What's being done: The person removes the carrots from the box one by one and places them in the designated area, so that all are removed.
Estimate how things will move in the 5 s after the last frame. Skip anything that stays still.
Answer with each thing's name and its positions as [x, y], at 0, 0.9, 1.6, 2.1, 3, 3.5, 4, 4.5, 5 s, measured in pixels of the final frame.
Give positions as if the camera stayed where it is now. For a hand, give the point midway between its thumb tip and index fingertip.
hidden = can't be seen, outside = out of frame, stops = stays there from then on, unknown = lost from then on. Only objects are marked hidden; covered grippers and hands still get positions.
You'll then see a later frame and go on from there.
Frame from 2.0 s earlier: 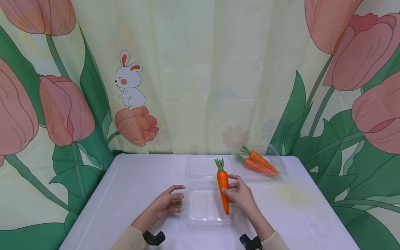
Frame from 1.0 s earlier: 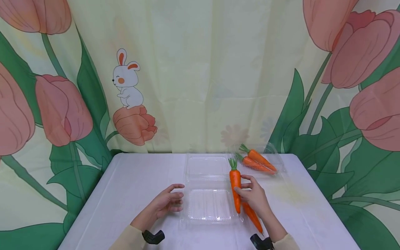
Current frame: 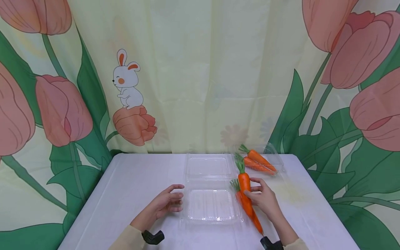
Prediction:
orange toy carrot: [245, 185] [255, 200] [257, 204] stops
clear plastic clamshell box: [210, 190] [210, 190] [210, 190] [210, 190] [209, 189] [204, 189] [199, 188] [194, 188] [186, 188]
left hand: [185, 192] [185, 192] [185, 192] [184, 192] [184, 191] [179, 191] [174, 191] [167, 190] [158, 189]
right hand: [251, 187] [260, 199] [262, 203] [262, 203] [265, 202] [269, 200] [278, 195] [291, 186] [296, 177]

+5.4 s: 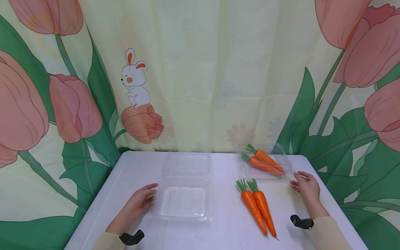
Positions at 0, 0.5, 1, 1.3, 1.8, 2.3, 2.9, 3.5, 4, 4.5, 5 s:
clear plastic clamshell box: [185, 187] [183, 187] [183, 187] [183, 187] [181, 186] [173, 186] [164, 186] [155, 187] [149, 187] stops
clear plastic clamshell box: [266, 161] [266, 161] [266, 161] [265, 161] [264, 161] [261, 160] [251, 161] [240, 161] [229, 162] [219, 162] [218, 162]
orange toy carrot: [266, 158] [266, 158] [266, 158] [265, 158] [264, 158] [261, 157] [251, 157] [242, 158] [231, 159] [222, 159] [221, 159]
orange toy carrot: [262, 165] [262, 165] [262, 165] [261, 164] [259, 164] [256, 164] [248, 163] [238, 164] [227, 165] [218, 165] [217, 165]
left hand: [157, 188] [169, 178] [215, 181] [219, 188] [212, 189] [204, 190] [193, 191] [183, 190] [179, 190] [182, 186] [194, 173]
right hand: [302, 173] [299, 172] [297, 169] [296, 170] [294, 169] [290, 168] [279, 168] [268, 168] [256, 169] [246, 170] [249, 165]

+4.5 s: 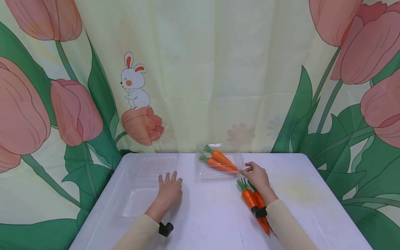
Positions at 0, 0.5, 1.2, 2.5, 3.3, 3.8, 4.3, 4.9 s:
clear plastic clamshell box: [219, 162] [218, 162] [211, 164] [216, 178] [216, 184] stops
orange toy carrot: [222, 158] [221, 158] [212, 163] [219, 176] [219, 183] stops
orange toy carrot: [218, 165] [217, 164] [209, 169] [215, 183] [214, 190] stops
left hand: [183, 186] [194, 174] [190, 179] [192, 191] [193, 199] stops
right hand: [246, 170] [249, 165] [240, 172] [247, 190] [247, 199] [247, 201] [247, 200] [247, 197]

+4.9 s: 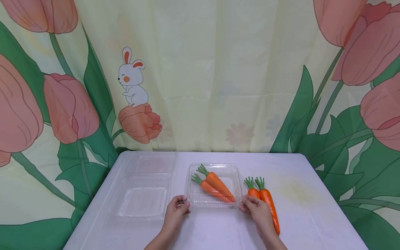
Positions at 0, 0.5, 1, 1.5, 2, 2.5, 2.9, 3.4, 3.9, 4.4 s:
clear plastic clamshell box: [214, 184] [214, 184] [215, 188] [216, 189] [216, 191] [216, 192] [217, 190] [216, 186] [216, 184] [216, 181]
orange toy carrot: [217, 183] [217, 183] [218, 187] [219, 188] [220, 191] stops
orange toy carrot: [212, 190] [212, 190] [213, 194] [213, 195] [214, 198] stops
left hand: [190, 201] [185, 194] [187, 183] [189, 184] [190, 187] stops
right hand: [246, 199] [245, 201] [246, 205] [248, 205] [250, 197] [248, 190] [251, 178] [253, 164] [251, 158] [250, 152]

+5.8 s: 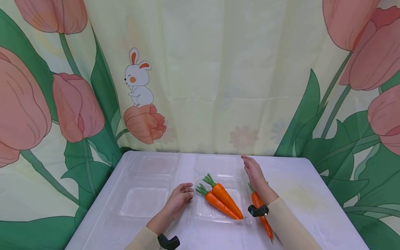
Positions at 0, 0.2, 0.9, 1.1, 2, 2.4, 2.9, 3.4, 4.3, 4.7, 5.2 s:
orange toy carrot: [224, 196] [224, 196] [224, 196] [224, 196] [224, 195] [224, 193] [225, 190] [227, 188] [238, 187] [242, 188] [251, 190]
right hand: [246, 159] [245, 159] [235, 173] [227, 184] [222, 193] [222, 191] [225, 185] [227, 181] [239, 180] [243, 181] [252, 183]

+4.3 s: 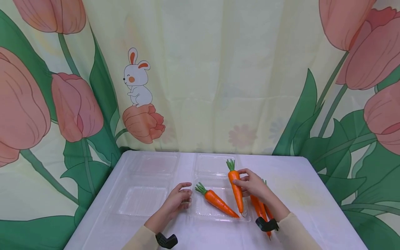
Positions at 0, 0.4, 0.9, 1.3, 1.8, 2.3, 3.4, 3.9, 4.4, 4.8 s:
orange toy carrot: [236, 185] [241, 186] [250, 189] [258, 191] [271, 193] [282, 200] [282, 208] stops
right hand: [237, 179] [242, 180] [251, 181] [261, 182] [275, 183] [285, 191] [283, 199] [286, 196] [286, 196] [288, 193]

